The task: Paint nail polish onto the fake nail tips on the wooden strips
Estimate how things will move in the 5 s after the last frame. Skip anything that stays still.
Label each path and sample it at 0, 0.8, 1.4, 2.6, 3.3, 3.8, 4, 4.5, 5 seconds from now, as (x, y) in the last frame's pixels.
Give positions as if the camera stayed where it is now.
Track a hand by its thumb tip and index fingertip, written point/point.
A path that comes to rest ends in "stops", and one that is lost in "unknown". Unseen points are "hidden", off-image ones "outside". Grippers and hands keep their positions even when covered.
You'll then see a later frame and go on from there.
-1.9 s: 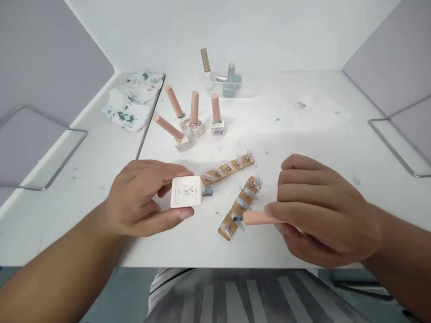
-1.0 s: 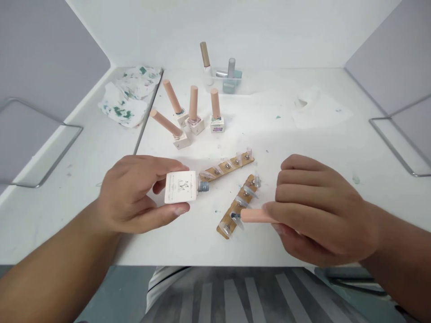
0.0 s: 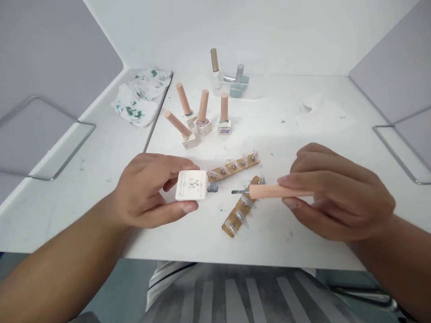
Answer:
peach nail polish brush cap: (275, 191) (269, 178) (263, 184) (259, 191) (256, 223) (255, 221) (256, 222) (260, 228) (264, 237)
left hand: (195, 204)/(203, 173) (192, 199)/(200, 172) (197, 202)/(202, 179) (192, 199)/(199, 174) (195, 195)/(200, 169) stops
right hand: (289, 193)/(284, 196) (283, 179)/(275, 173) (277, 188)/(270, 178) (272, 196)/(267, 189) (268, 226)/(269, 221) (267, 224)/(264, 220) (269, 224)/(273, 224) (273, 231)/(278, 231) (277, 237)/(284, 240)

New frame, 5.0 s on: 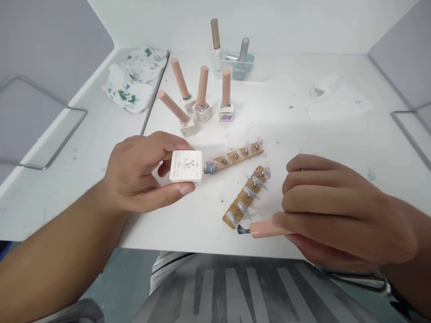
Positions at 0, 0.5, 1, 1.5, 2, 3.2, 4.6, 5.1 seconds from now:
white square nail polish bottle: (189, 166) (189, 167) (189, 165) (184, 152) (192, 172) (145, 203) (189, 222) (193, 226)
peach nail polish brush cap: (268, 229) (264, 220) (267, 211) (270, 211) (275, 201) (271, 200) (262, 214) (255, 214)
left hand: (192, 185)/(195, 159) (191, 186)/(195, 157) (193, 183)/(193, 158) (190, 177)/(188, 142) (204, 189)/(196, 151) (144, 217)/(139, 189) (192, 243)/(194, 212) (194, 252)/(199, 215)
right hand: (282, 230)/(291, 232) (280, 218)/(292, 226) (284, 209)/(280, 213) (287, 206)/(284, 212) (292, 198)/(290, 203) (287, 198)/(283, 201) (278, 215)/(275, 214) (270, 214)/(268, 211)

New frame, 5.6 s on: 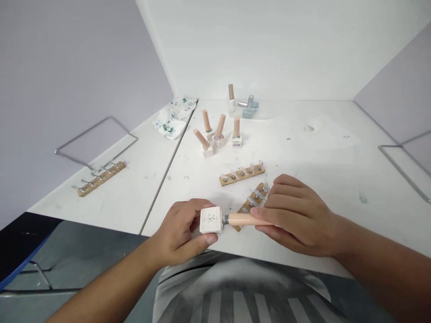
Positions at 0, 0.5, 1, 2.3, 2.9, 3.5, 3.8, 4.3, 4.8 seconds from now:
white square nail polish bottle: (212, 220) (211, 219) (194, 202) (194, 203) (192, 203) (193, 203) (197, 204) (200, 205) (203, 205)
peach nail polish brush cap: (246, 219) (252, 218) (262, 222) (268, 225) (267, 229) (265, 221) (263, 224) (261, 222) (256, 225)
left hand: (213, 236)/(216, 212) (213, 238)/(214, 215) (192, 213)/(192, 197) (193, 215)/(193, 197) (193, 214)/(193, 197) (192, 215)/(193, 198) (195, 216)/(195, 198) (201, 219)/(202, 202) (202, 217)/(203, 204)
right hand: (259, 225)/(254, 216) (266, 221)/(260, 216) (272, 225)/(273, 223) (279, 221)/(280, 226) (277, 228)/(278, 232) (278, 222)/(278, 227) (272, 224)/(272, 227) (276, 220)/(267, 224) (273, 226)/(261, 230)

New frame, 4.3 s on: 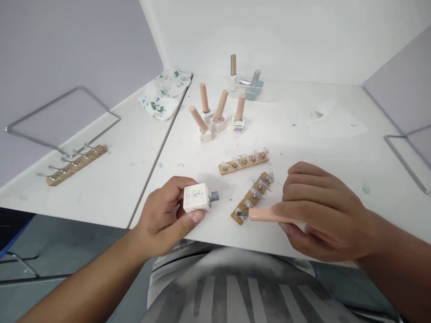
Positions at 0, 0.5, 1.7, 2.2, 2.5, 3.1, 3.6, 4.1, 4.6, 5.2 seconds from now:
white square nail polish bottle: (198, 197) (201, 197) (199, 197) (199, 196) (198, 196) (198, 196) (197, 196) (204, 212) (206, 208) (211, 215)
peach nail polish brush cap: (268, 215) (262, 219) (279, 227) (272, 219) (277, 226) (276, 227) (286, 224) (274, 211) (266, 213) (248, 208)
left hand: (199, 213)/(201, 194) (201, 211)/(201, 196) (200, 212)/(201, 194) (199, 212)/(201, 195) (199, 211)/(200, 195) (197, 209)/(200, 195) (198, 210)/(199, 195) (204, 228)/(208, 206) (206, 224)/(208, 204) (208, 228)/(212, 202)
right hand: (285, 214)/(276, 218) (281, 220)/(268, 225) (297, 223)/(285, 238) (288, 219)/(274, 229) (297, 224)/(282, 237) (297, 225)/(280, 237) (303, 224)/(290, 235) (290, 212)/(283, 211) (282, 213)/(273, 214) (256, 214)/(256, 203)

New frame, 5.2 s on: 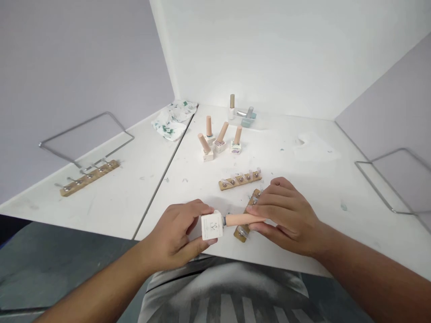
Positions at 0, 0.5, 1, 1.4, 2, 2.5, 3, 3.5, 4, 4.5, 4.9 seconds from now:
white square nail polish bottle: (213, 225) (213, 227) (211, 226) (208, 224) (204, 222) stops
peach nail polish brush cap: (244, 219) (242, 221) (240, 224) (253, 222) (265, 237) (267, 240) (268, 241) (271, 245) (273, 245) (275, 243) (268, 236)
left hand: (209, 238)/(214, 213) (209, 238)/(216, 213) (209, 237)/(214, 213) (204, 235)/(211, 210) (202, 234)/(206, 208) (201, 235)/(204, 207) (203, 234)/(206, 208) stops
right hand: (251, 224)/(250, 215) (252, 225)/(250, 214) (250, 230)/(261, 227) (265, 228)/(278, 230) (273, 238)/(296, 243) (274, 241)/(297, 247) (275, 242)/(301, 249) (278, 244)/(303, 251) (280, 245)/(307, 250) (280, 241)/(312, 249) (275, 235)/(303, 242)

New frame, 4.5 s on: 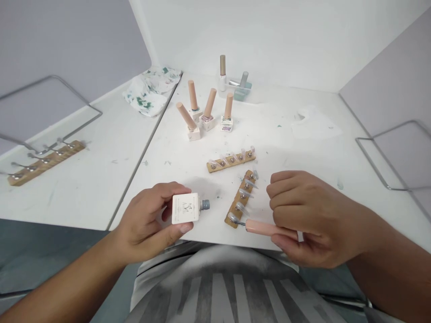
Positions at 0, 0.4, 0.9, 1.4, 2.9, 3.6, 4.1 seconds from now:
peach nail polish brush cap: (267, 229) (259, 221) (259, 225) (259, 224) (271, 227) (276, 233) (274, 213)
right hand: (273, 226)/(308, 234) (268, 220)/(299, 227) (267, 224)/(296, 232) (267, 225)/(297, 232) (273, 226)/(304, 232) (277, 231)/(314, 236) (284, 211)/(319, 221)

